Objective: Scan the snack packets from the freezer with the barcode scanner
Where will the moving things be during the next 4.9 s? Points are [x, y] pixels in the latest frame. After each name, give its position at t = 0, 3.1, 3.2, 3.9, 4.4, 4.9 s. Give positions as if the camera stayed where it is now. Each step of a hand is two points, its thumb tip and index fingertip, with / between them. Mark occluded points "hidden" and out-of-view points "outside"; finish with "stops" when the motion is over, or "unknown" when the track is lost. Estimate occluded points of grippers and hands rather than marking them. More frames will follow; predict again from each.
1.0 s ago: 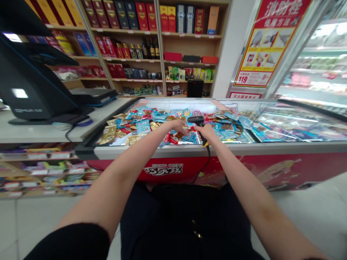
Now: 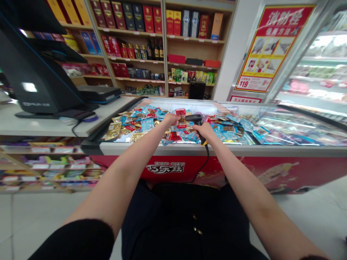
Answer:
black handheld barcode scanner: [196, 120] [223, 119] [230, 117] [235, 119] [213, 119] [206, 119]
small red snack packet: [181, 113] [211, 110] [217, 109] [214, 116] hidden hidden
left hand: [181, 118]/[178, 118] [211, 114]/[210, 113] [217, 113]/[215, 112] [212, 118]/[211, 116] [198, 128]/[197, 127] [192, 132]/[191, 126]
right hand: [192, 127]/[195, 129] [217, 125]/[221, 126] [224, 123]/[227, 124] [227, 124]/[232, 125] [207, 126]/[212, 127] [201, 127]/[205, 128]

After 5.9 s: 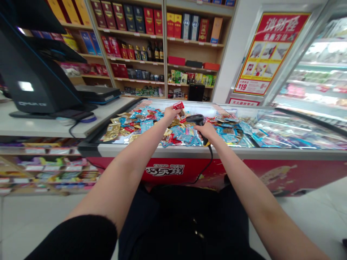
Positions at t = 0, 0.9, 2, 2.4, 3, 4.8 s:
black handheld barcode scanner: [198, 121] [201, 122] [245, 125] [225, 122] [202, 121] [203, 123]
small red snack packet: [178, 106] [184, 109] [223, 116] hidden hidden hidden
left hand: [183, 111]/[180, 109] [186, 115]/[186, 113] [223, 116]/[222, 113] [209, 125]/[209, 123] unknown
right hand: [193, 129]/[198, 131] [197, 130]/[201, 131] [237, 129]/[241, 131] [218, 128]/[223, 129] [197, 130]/[201, 130] [198, 131]/[203, 132]

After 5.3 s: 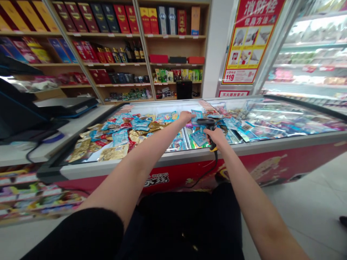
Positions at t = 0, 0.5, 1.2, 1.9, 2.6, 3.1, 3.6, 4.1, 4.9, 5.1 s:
black handheld barcode scanner: [209, 123] [232, 122] [203, 123] [179, 125] [177, 126] [179, 127] [207, 125] [242, 123] [219, 122] [208, 122]
light blue snack packet: hidden hidden [171, 134] [166, 128] [162, 122] [165, 122] [192, 120] [226, 122] hidden hidden
right hand: [203, 131]/[207, 133] [225, 128]/[229, 130] [198, 130]/[202, 131] [177, 135]/[180, 136] [174, 137]/[178, 136] [177, 136]/[180, 137] [201, 133]/[205, 135] [232, 128]/[238, 131] [211, 129]/[216, 130] [201, 129]/[205, 131]

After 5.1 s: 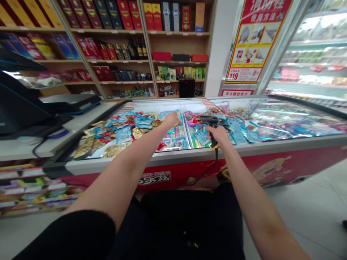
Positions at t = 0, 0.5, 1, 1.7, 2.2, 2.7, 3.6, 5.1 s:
black handheld barcode scanner: [211, 121] [187, 124] [182, 128] [181, 128] [187, 127] [218, 121] [226, 121] [185, 125]
gold snack packet: hidden [178, 130] [172, 124] [173, 119] [179, 119] [207, 113] hidden hidden
left hand: [177, 120]/[177, 118] [173, 133]/[173, 128] [168, 126]/[168, 126] [168, 121]/[168, 119] [173, 121]/[174, 120] [204, 116]/[202, 114] [194, 115]/[196, 114] [167, 129]/[169, 124]
right hand: [204, 128]/[209, 130] [184, 133]/[187, 134] [179, 138]/[183, 138] [179, 138]/[183, 139] [185, 137]/[189, 138] [212, 128]/[217, 129] [219, 128]/[223, 129] [181, 134]/[185, 134]

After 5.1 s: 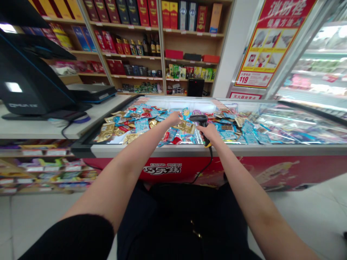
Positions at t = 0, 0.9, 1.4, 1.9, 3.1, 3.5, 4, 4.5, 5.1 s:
black handheld barcode scanner: [201, 120] [202, 118] [218, 118] [248, 120] [198, 121] [199, 121] [203, 120] [198, 124] [198, 123]
gold snack packet: [185, 126] [185, 118] [200, 114] [232, 112] hidden hidden hidden hidden hidden
blue and brown snack packet: hidden hidden hidden hidden [169, 120] [179, 124] [188, 125] [179, 128] [180, 127]
left hand: [180, 123]/[182, 120] [180, 119]/[181, 115] [201, 116]/[198, 113] [229, 110]/[227, 108] unknown
right hand: [196, 129]/[200, 129] [198, 128]/[203, 129] [211, 125]/[216, 127] [239, 126]/[244, 128] [193, 127]/[198, 128] [194, 127]/[199, 128] [197, 127]/[200, 129] [193, 128]/[194, 129] [193, 129]/[196, 131]

